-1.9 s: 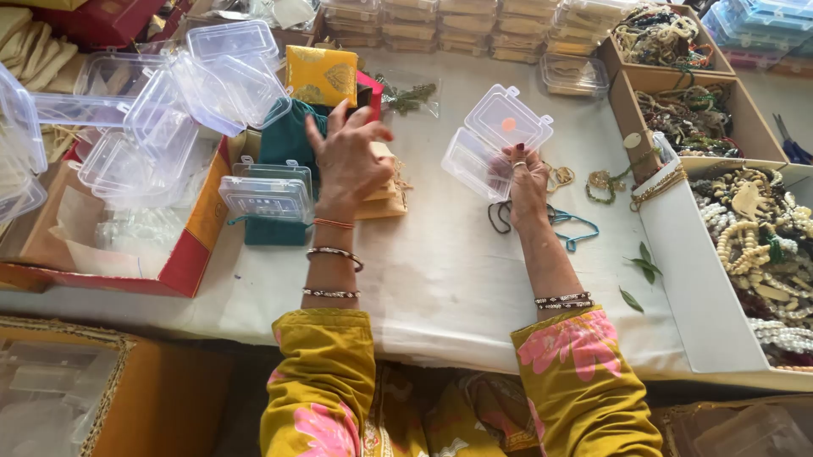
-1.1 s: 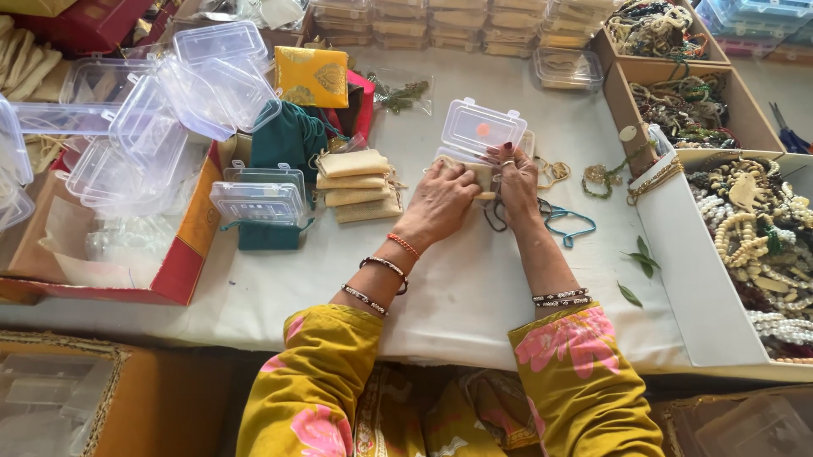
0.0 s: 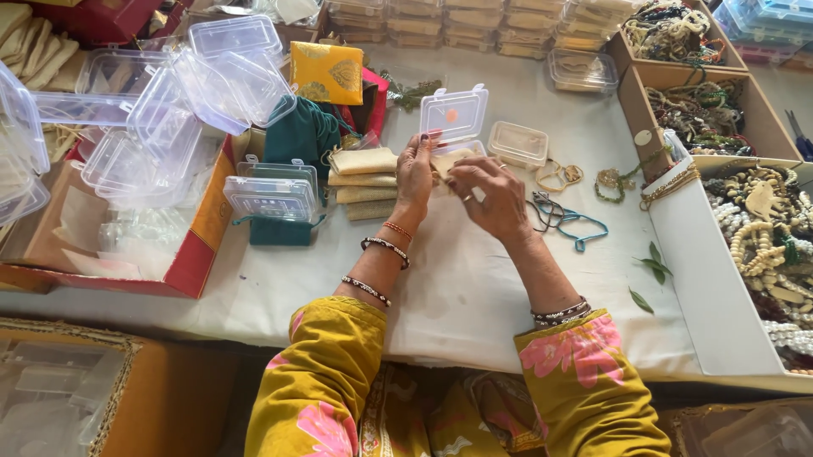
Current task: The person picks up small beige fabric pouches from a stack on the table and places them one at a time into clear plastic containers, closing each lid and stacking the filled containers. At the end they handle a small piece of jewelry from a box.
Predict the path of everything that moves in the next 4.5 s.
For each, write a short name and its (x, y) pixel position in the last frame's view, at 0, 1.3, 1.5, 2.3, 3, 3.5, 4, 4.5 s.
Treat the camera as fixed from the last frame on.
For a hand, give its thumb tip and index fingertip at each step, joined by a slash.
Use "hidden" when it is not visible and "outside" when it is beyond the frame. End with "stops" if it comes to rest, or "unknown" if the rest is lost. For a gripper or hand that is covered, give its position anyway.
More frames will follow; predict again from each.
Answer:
clear plastic container with red sticker: (455, 137) (454, 138) (456, 138) (462, 143) (475, 141) (473, 158) stops
beige fabric pouch: (453, 165) (455, 168) (459, 167) (469, 173) (474, 165) (471, 162) stops
left hand: (425, 135)/(442, 130) (425, 135)/(442, 137) (426, 135)/(443, 139) (427, 137)/(444, 140) (461, 186)/(451, 125) (460, 176)/(454, 131) (436, 135)/(447, 128) (423, 129)/(443, 132)
right hand: (451, 182)/(453, 172) (453, 191)/(454, 170) (452, 196)/(458, 185) (510, 146)/(523, 121) (488, 170)/(503, 131) (484, 165)/(494, 139) (539, 139)/(503, 136) (476, 170)/(490, 140)

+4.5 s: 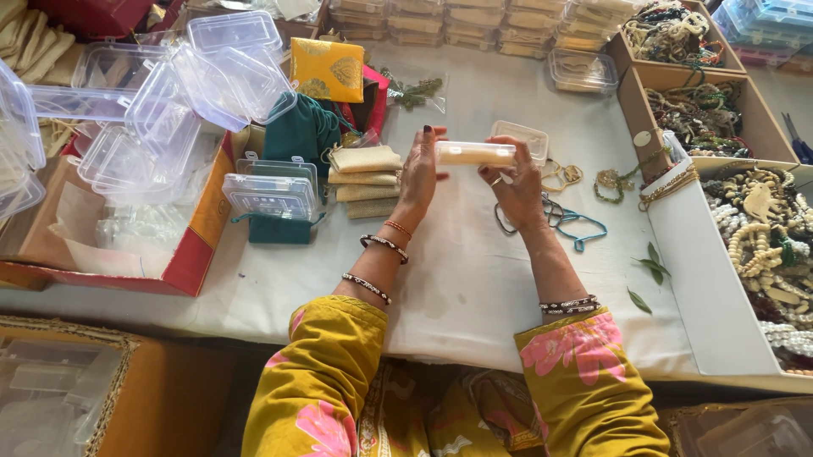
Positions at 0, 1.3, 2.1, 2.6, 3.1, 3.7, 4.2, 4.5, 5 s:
clear plastic container with red sticker: (475, 154) (521, 127) (521, 123) (534, 124) stops
clear plastic container with red sticker: (272, 192) (272, 192) (272, 192) (282, 187) (415, 139) (494, 148) (475, 167) (481, 155) (490, 158)
beige fabric pouch: (366, 159) (366, 159) (366, 159) (366, 159) (366, 159) (366, 159) (397, 143) (493, 185) (487, 194)
left hand: (425, 127)/(444, 130) (473, 168)/(471, 130) (481, 182)/(490, 170) (300, 204)/(288, 158) (423, 176)/(427, 157) (460, 174)/(453, 150) (392, 140)/(389, 134) (476, 195)/(488, 186) (456, 162)/(465, 147)
right hand: (478, 169)/(492, 139) (525, 146)/(540, 119) (506, 154)/(509, 140) (505, 154)/(507, 146) (498, 149)/(501, 142) (514, 145)/(503, 142) (502, 154)/(493, 158) (512, 148)/(488, 159) (527, 143)/(501, 152)

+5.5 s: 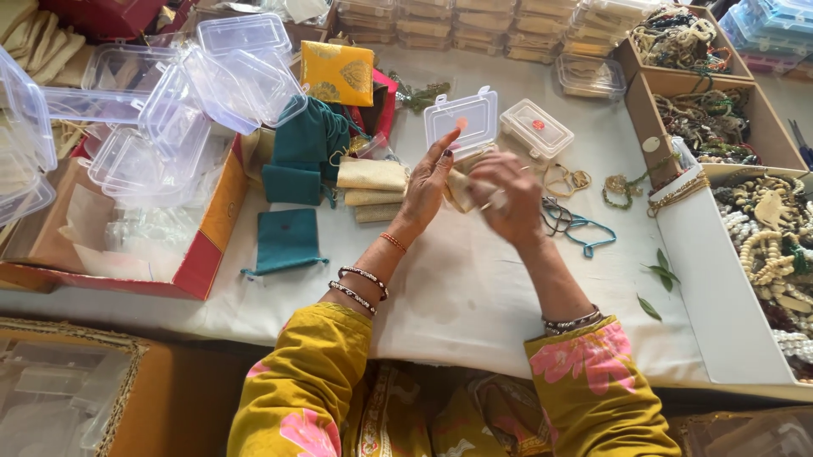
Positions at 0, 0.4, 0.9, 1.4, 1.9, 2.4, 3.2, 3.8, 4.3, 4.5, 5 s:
clear plastic container with red sticker: (462, 142) (465, 144) (476, 152) (478, 148) (466, 152) (463, 145) (481, 132) (479, 136) (485, 141) (483, 144) (486, 158)
beige fabric pouch: (462, 188) (459, 186) (474, 186) (482, 181) (472, 184) (469, 174) (481, 162) (478, 165) (480, 169) (476, 168) (476, 179)
left hand: (449, 153)/(459, 129) (450, 159)/(458, 126) (445, 180)/(466, 131) (450, 164)/(461, 128) (448, 171)/(441, 118) (462, 191)/(426, 113) (448, 149)/(454, 134) (459, 187)/(452, 139) (446, 147)/(461, 141) (438, 140)/(447, 123) (429, 141)/(468, 152)
right hand: (479, 175)/(480, 166) (455, 191)/(452, 177) (492, 166)/(502, 147) (502, 156)/(508, 153) (490, 167)/(496, 156) (489, 188)/(494, 145) (500, 168)/(508, 137) (499, 178)/(504, 142) (520, 154)/(509, 144) (514, 154)/(509, 127) (542, 143)/(497, 148)

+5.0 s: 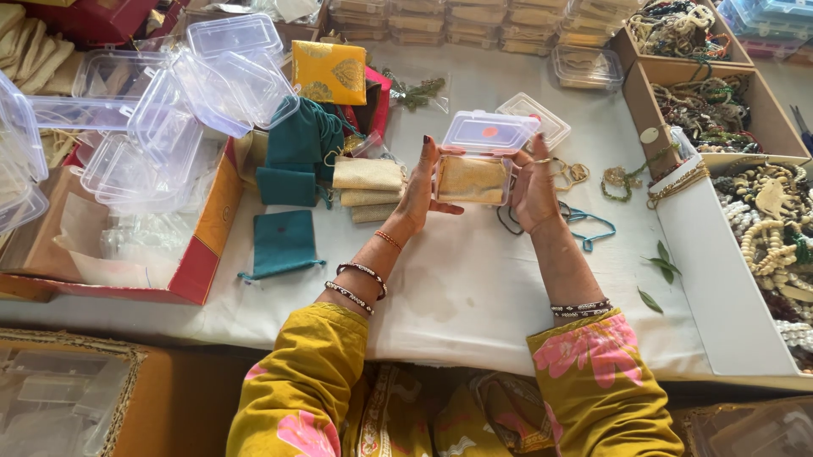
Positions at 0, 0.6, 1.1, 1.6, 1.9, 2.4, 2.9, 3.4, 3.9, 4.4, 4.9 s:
clear plastic container with red sticker: (539, 121) (539, 121) (539, 121) (539, 121) (539, 121) (539, 121) (539, 121) (539, 121) (539, 121) (539, 121) (520, 108)
clear plastic container with red sticker: (481, 156) (471, 173) (461, 148) (481, 150) (477, 158) (480, 154) (562, 119) (548, 99) (548, 99) (548, 99) (530, 93)
beige fabric pouch: (471, 179) (471, 178) (462, 156) (481, 154) (477, 164) (479, 158) hidden hidden hidden hidden hidden
left hand: (424, 140)/(463, 150) (454, 160)/(450, 142) (419, 137)/(429, 121) (443, 145)/(453, 121) (460, 153)/(461, 135) (456, 154)/(454, 129) (479, 185)/(476, 141) (481, 207)/(488, 180) (468, 190)/(473, 180) (479, 210)/(484, 203) (475, 209)/(480, 203)
right hand: (538, 140)/(493, 146) (503, 168)/(496, 142) (481, 176)/(495, 125) (491, 162)/(502, 138) (489, 161)/(498, 133) (488, 165)/(505, 133) (561, 146)/(582, 126) (542, 151)/(544, 129) (475, 186)/(478, 174) (515, 159)/(525, 137) (530, 128)/(548, 82)

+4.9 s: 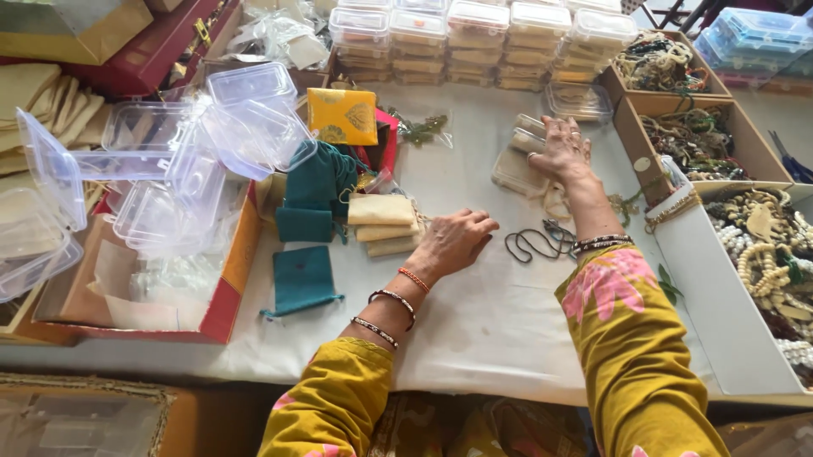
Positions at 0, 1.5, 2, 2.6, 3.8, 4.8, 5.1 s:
clear plastic container with red sticker: (528, 142) (518, 164) (516, 139) (515, 126) (512, 116) (522, 124) (522, 124)
clear plastic container with red sticker: (532, 126) (531, 146) (530, 122) (525, 110) stops
clear plastic container with pouch inside: (518, 173) (518, 173) (508, 155) (512, 142) (507, 130) (517, 138) (517, 138)
left hand: (488, 236)/(493, 230) (486, 244)/(490, 234) (488, 245)/(491, 233) (487, 244)/(490, 234) (486, 243)/(488, 234) (474, 231)/(483, 228) (426, 204)/(431, 199)
right hand: (533, 156)/(547, 114) (517, 192)/(519, 163) (520, 173)/(517, 144) (539, 137)/(534, 124) (523, 139)/(525, 105) (495, 217)/(494, 208) (493, 212)/(493, 205)

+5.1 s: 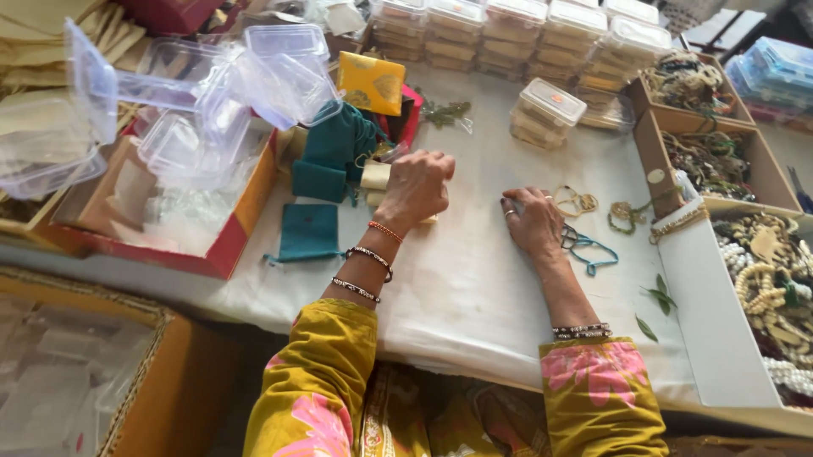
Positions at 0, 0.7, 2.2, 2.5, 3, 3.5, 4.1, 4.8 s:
clear plastic hinged container: (183, 145) (183, 145) (183, 145) (183, 145) (186, 141) (169, 50) (509, 177) (496, 176)
beige fabric pouch: (376, 176) (376, 176) (376, 176) (376, 176) (376, 176) (376, 176) (376, 176) (413, 188)
clear plastic hinged container: (66, 127) (66, 127) (6, 125) (62, 127) stops
left hand: (440, 181)/(445, 177) (256, 111)/(251, 80) (86, 108)/(52, 63) (173, 114)/(171, 110) (215, 152)/(208, 145) (158, 53)/(156, 65) (488, 211)/(500, 213) (406, 199)/(414, 179)
right hand: (503, 200)/(505, 195) (506, 199)/(506, 195) (506, 198)/(506, 195) (507, 199)/(507, 196) (506, 198)/(506, 195) (507, 198)/(507, 195) (563, 175)/(540, 172) (537, 186)/(534, 187)

